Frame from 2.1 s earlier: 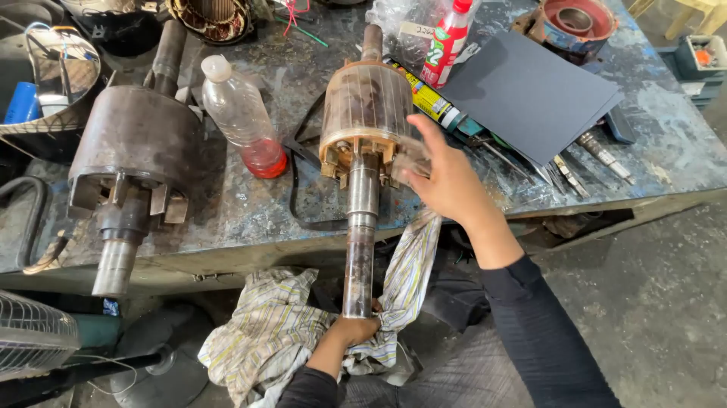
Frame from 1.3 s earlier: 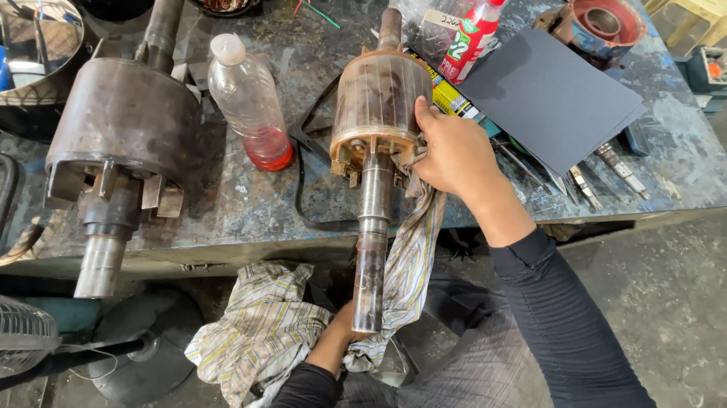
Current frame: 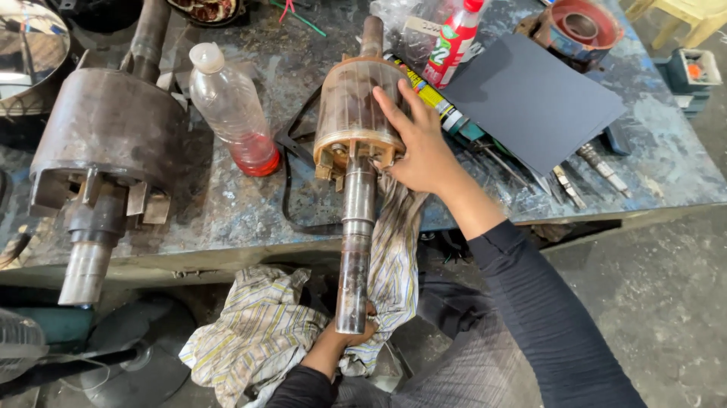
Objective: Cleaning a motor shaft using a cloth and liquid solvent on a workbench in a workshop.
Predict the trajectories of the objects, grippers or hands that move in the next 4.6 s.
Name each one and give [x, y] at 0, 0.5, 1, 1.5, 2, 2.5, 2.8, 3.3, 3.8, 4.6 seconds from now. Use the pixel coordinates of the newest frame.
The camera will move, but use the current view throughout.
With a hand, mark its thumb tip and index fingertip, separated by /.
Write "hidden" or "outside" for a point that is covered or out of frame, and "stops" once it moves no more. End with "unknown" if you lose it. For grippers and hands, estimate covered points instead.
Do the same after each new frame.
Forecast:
striped cleaning cloth: [393, 283] [391, 286] [391, 281] [387, 279] [385, 285] [386, 289] [385, 295] [384, 290] [388, 278] [388, 282]
left hand: [372, 324]/[373, 316] [370, 322]/[374, 312] [369, 322]/[366, 319] [369, 319]/[364, 323] [373, 322]/[364, 330] [372, 324]/[361, 325] [371, 323]/[372, 313] [369, 321]/[368, 319] [375, 316]/[369, 318] [376, 315]/[374, 306]
right hand: [378, 168]/[378, 93] [393, 159]/[368, 88] [420, 145]/[414, 143] [394, 177]/[389, 169] [390, 151]/[423, 154] [386, 160]/[402, 189] [391, 151]/[405, 178] [392, 186]/[396, 220] [398, 152]/[414, 171] [384, 159]/[408, 138]

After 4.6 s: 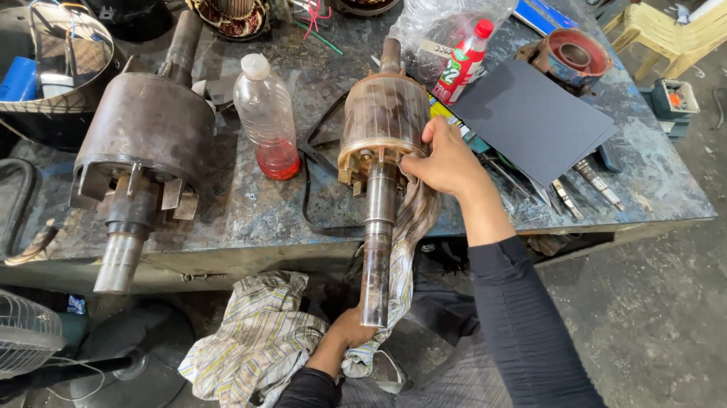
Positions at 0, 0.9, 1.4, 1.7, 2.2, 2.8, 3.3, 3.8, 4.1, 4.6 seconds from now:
striped cleaning cloth: [401, 283] [405, 283] [410, 280] [408, 279] [410, 269] [421, 282] [408, 283] [413, 287] [406, 296] [401, 290]
copper-rimmed motor rotor with steel shaft: [383, 154] [390, 157] [396, 158] [396, 158] [397, 158] [390, 156] stops
left hand: [385, 319]/[382, 311] [388, 324]/[382, 321] [379, 328]/[375, 310] [374, 330]/[376, 315] [373, 327]/[374, 312] [377, 330]/[373, 320] [382, 317]/[382, 305] [384, 319]/[384, 314] [379, 323]/[380, 312] [371, 324]/[375, 315]
right hand: [405, 164]/[428, 146] [401, 168]/[441, 113] [414, 169]/[449, 119] [413, 169]/[449, 118] [429, 165]/[446, 122] [453, 261]/[447, 255] [453, 183]/[462, 185] [417, 198]/[431, 180] [412, 173]/[422, 168] [419, 179]/[422, 168]

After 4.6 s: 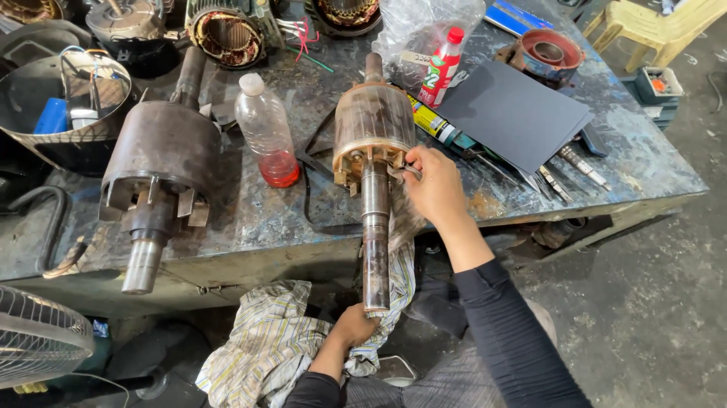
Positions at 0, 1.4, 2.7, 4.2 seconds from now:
left hand: [377, 320]/[381, 311] [384, 315]/[382, 309] [389, 313]/[385, 308] [393, 323]/[384, 319]
right hand: [406, 173]/[407, 163] [412, 178]/[437, 192] [400, 158]/[397, 158] [390, 161]/[394, 108]

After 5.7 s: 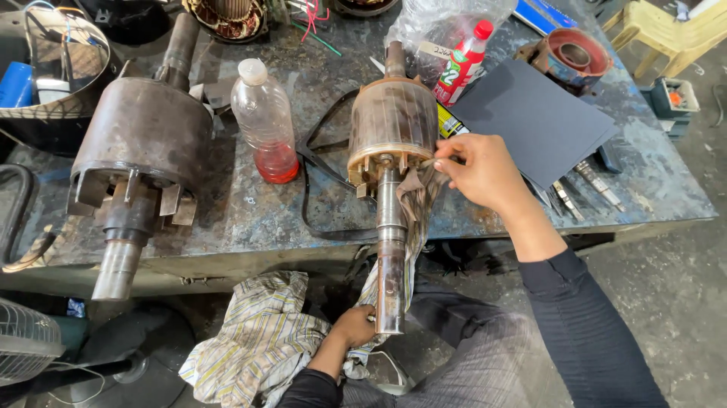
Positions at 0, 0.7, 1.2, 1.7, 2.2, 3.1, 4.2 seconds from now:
right hand: [437, 163]/[436, 164] [410, 166]/[401, 113] [398, 164]/[380, 110] [396, 154]/[372, 113] [405, 154]/[379, 122] [403, 151]/[419, 159] [396, 156]/[395, 153]

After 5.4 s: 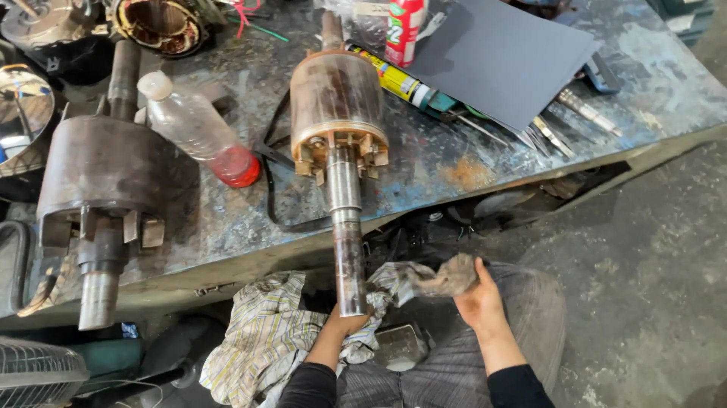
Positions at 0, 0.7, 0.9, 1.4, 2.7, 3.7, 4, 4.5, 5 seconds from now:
striped cleaning cloth: [392, 283] [380, 279] [372, 279] [373, 283] [325, 314] [321, 308] [322, 313] [321, 318] [326, 313]
left hand: [372, 304]/[371, 301] [293, 261]/[304, 257] [271, 221]/[283, 216] [283, 209]/[293, 207] [283, 213]/[293, 209] [281, 212]/[292, 209] stops
right hand: [475, 259]/[463, 259] [375, 222]/[366, 206] [370, 211]/[363, 194] [360, 223]/[361, 199] [358, 223]/[365, 193] [362, 213]/[362, 204] [359, 218]/[358, 204] [351, 203]/[357, 191] [354, 209]/[365, 199]

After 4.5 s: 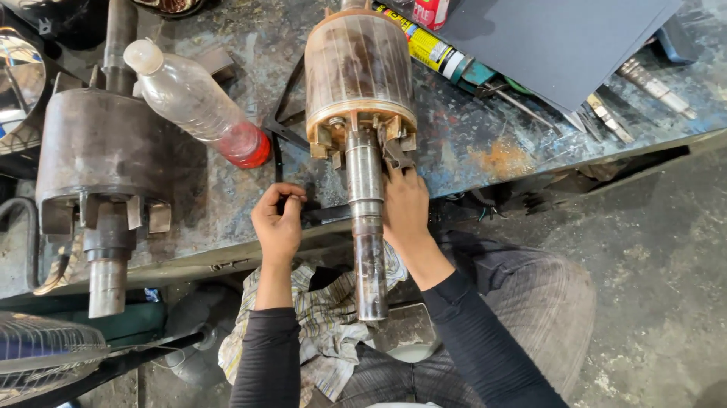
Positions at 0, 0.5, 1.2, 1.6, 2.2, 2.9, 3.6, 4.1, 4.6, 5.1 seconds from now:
striped cleaning cloth: [335, 308] [341, 303] [336, 316] [336, 312] [339, 312] [339, 310] [341, 316] [347, 300] [348, 277] [288, 311]
left hand: [291, 197]/[303, 194] [290, 197]/[302, 196] [292, 197]/[304, 196] [292, 197]/[303, 196] [293, 197]/[304, 197] [297, 195]/[309, 192] [354, 190]/[327, 160] [348, 176]/[346, 163] [362, 178]/[362, 167] [340, 160]/[314, 139]
right hand: [370, 187]/[377, 173] [374, 194]/[386, 183] [380, 194]/[375, 180] [386, 198]/[382, 184] [395, 191]/[384, 182] [376, 189]/[379, 195] [360, 233]/[360, 228] [446, 165]/[433, 173] [446, 107]/[438, 103] [438, 114]/[431, 113]

